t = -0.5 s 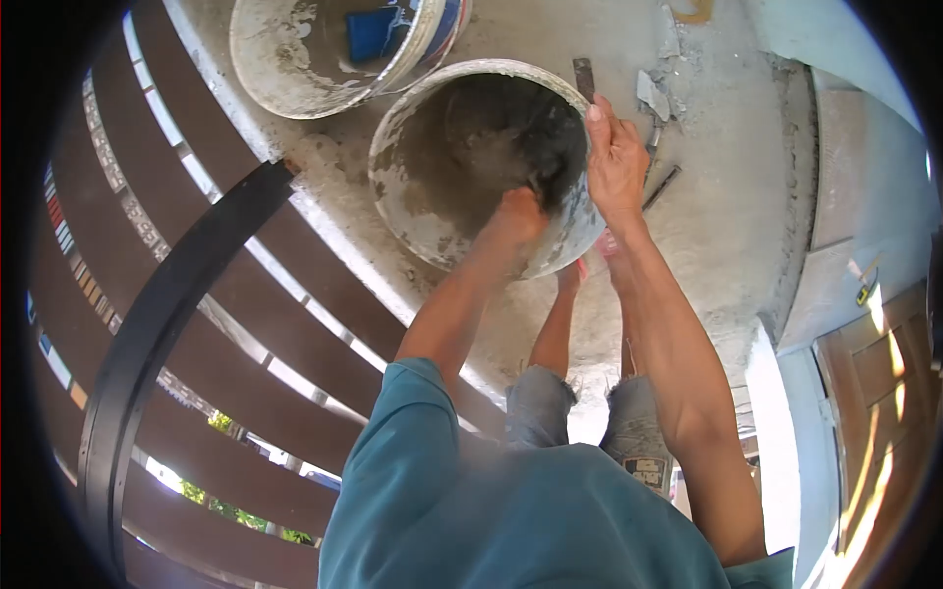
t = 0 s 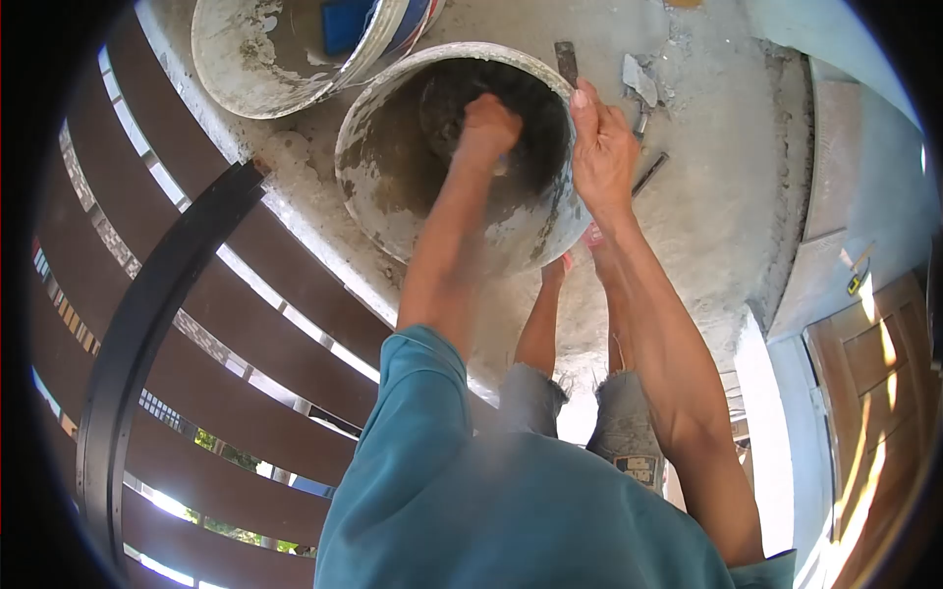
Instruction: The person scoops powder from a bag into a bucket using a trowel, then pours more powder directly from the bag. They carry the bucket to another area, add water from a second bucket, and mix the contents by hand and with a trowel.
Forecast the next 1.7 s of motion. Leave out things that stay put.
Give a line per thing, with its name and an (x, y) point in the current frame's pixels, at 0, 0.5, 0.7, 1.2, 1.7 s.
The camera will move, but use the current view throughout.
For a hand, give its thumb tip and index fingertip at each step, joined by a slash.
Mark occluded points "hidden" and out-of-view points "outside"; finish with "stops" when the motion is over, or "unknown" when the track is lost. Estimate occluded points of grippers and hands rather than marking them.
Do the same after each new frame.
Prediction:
mortar-covered hand trowel: (485, 94) (509, 160) (481, 113) (500, 132) (497, 162)
left hand: (513, 116)/(503, 114) (491, 189)/(484, 187) (497, 139)/(491, 140) (502, 172)/(497, 164) (482, 201)/(470, 201)

